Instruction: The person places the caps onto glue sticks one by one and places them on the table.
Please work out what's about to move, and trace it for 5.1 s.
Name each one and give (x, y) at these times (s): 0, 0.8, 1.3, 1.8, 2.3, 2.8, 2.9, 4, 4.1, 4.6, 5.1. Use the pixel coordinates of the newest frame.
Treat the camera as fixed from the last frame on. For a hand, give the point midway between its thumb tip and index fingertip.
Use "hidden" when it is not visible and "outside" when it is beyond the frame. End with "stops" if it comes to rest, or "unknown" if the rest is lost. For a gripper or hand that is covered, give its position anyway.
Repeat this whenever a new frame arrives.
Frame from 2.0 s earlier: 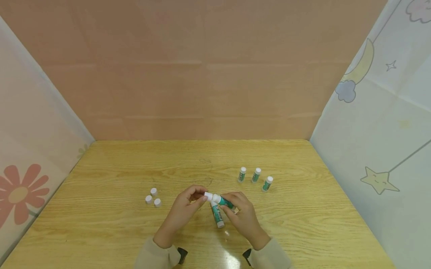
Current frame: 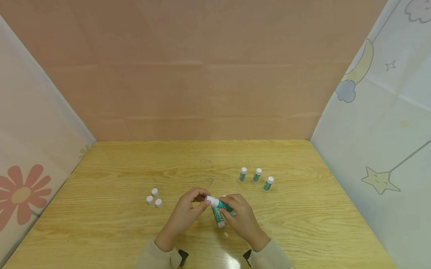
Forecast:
green and white glue stick: (225, 207) (223, 209) (222, 210) (221, 212) (220, 214) (220, 214) (220, 214) (223, 211) stops
white glue stick cap: (210, 200) (210, 202) (211, 203) (210, 205) (211, 206) (211, 206) (211, 206) (218, 202) stops
left hand: (213, 201) (215, 204) (214, 205) (215, 206) (215, 207) (215, 207) (214, 207) (210, 207) stops
right hand: (222, 209) (221, 211) (219, 214) (218, 216) (218, 217) (218, 218) (218, 218) (224, 215) stops

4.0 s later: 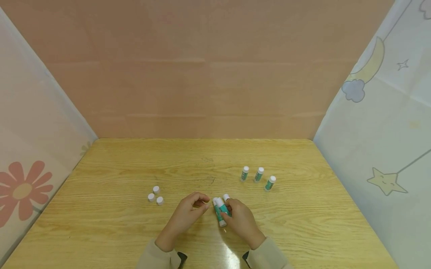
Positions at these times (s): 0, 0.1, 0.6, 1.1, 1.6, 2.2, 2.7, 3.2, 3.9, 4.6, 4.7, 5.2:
green and white glue stick: (225, 211) (225, 211) (226, 211) (226, 211) (225, 212) (224, 213) (222, 214) (222, 215) (221, 217) (219, 220) stops
white glue stick cap: (220, 202) (220, 202) (221, 202) (222, 202) (221, 202) (219, 204) (218, 206) (218, 207) (216, 208) (212, 210) stops
green and white glue stick: (220, 213) (220, 213) (220, 213) (220, 213) (218, 212) (214, 214) (209, 215) (202, 217) (191, 222) (181, 225) stops
left hand: (212, 207) (212, 206) (211, 206) (209, 207) (206, 207) (202, 206) (199, 205) (197, 207) (192, 207) (188, 209) (188, 209) (183, 206)
right hand: (225, 214) (226, 214) (228, 214) (228, 215) (227, 217) (226, 212) (225, 217) (225, 218) (223, 218) (228, 208) (230, 207) (236, 203)

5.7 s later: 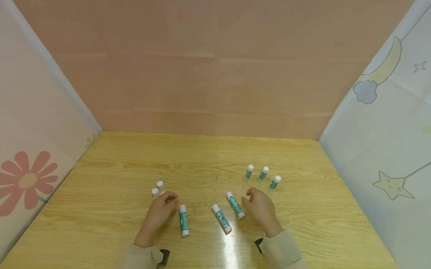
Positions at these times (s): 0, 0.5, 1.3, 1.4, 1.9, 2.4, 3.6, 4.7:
green and white glue stick: (275, 183) (275, 183) (275, 183) (275, 183) (275, 183) (274, 183) (267, 187) (262, 188)
left hand: (180, 200) (176, 198) (171, 198) (170, 198) (167, 197) (164, 196) (165, 199) (171, 196)
right hand: (248, 200) (256, 198) (272, 196) (274, 197) (278, 195) (280, 189) (272, 189) (266, 188)

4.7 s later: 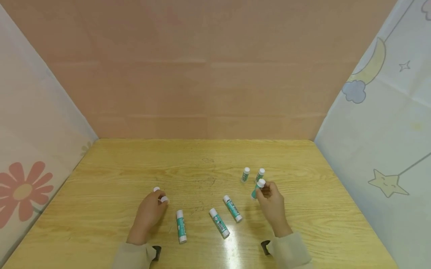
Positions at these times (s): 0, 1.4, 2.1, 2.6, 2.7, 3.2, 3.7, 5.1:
green and white glue stick: (258, 190) (235, 202) (232, 206) (229, 209) (229, 209) (227, 211) (225, 213) (222, 217)
white glue stick cap: (164, 200) (191, 200) (194, 201) (197, 202) (197, 202) (199, 202) (201, 204) (209, 208)
left hand: (168, 201) (192, 200) (196, 201) (199, 203) (199, 202) (201, 203) (203, 204) (210, 208)
right hand: (262, 190) (236, 205) (232, 209) (228, 211) (227, 212) (224, 213) (222, 215) (220, 220)

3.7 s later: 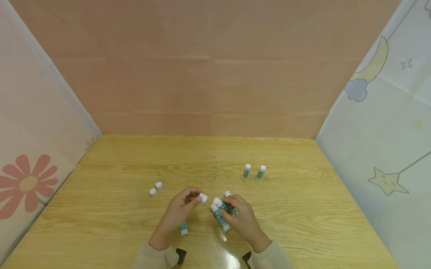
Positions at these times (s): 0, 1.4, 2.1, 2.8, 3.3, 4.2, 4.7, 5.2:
green and white glue stick: (226, 208) (223, 211) (223, 212) (222, 213) (222, 214) (223, 213) (230, 208) (236, 205)
white glue stick cap: (203, 198) (210, 202) (211, 203) (211, 205) (212, 206) (215, 205) (222, 200) (229, 197)
left hand: (204, 198) (212, 202) (214, 204) (216, 207) (216, 207) (212, 206) (207, 205) (202, 204)
right hand: (223, 210) (221, 214) (221, 216) (219, 217) (219, 217) (222, 217) (230, 211) (237, 209)

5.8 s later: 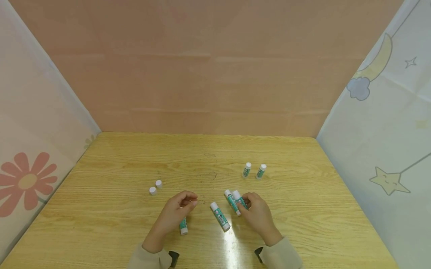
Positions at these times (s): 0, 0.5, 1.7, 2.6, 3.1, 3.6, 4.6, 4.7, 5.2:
green and white glue stick: (242, 203) (246, 203) (251, 205) (252, 206) (252, 207) stops
white glue stick cap: (236, 194) (240, 194) (246, 197) stops
left hand: (199, 203) (197, 203) (184, 201) (172, 198) (167, 198) (160, 196) (157, 194) stops
right hand: (243, 206) (247, 206) (254, 208) (255, 209) (254, 210) (254, 212) (255, 209) (256, 209) (258, 202)

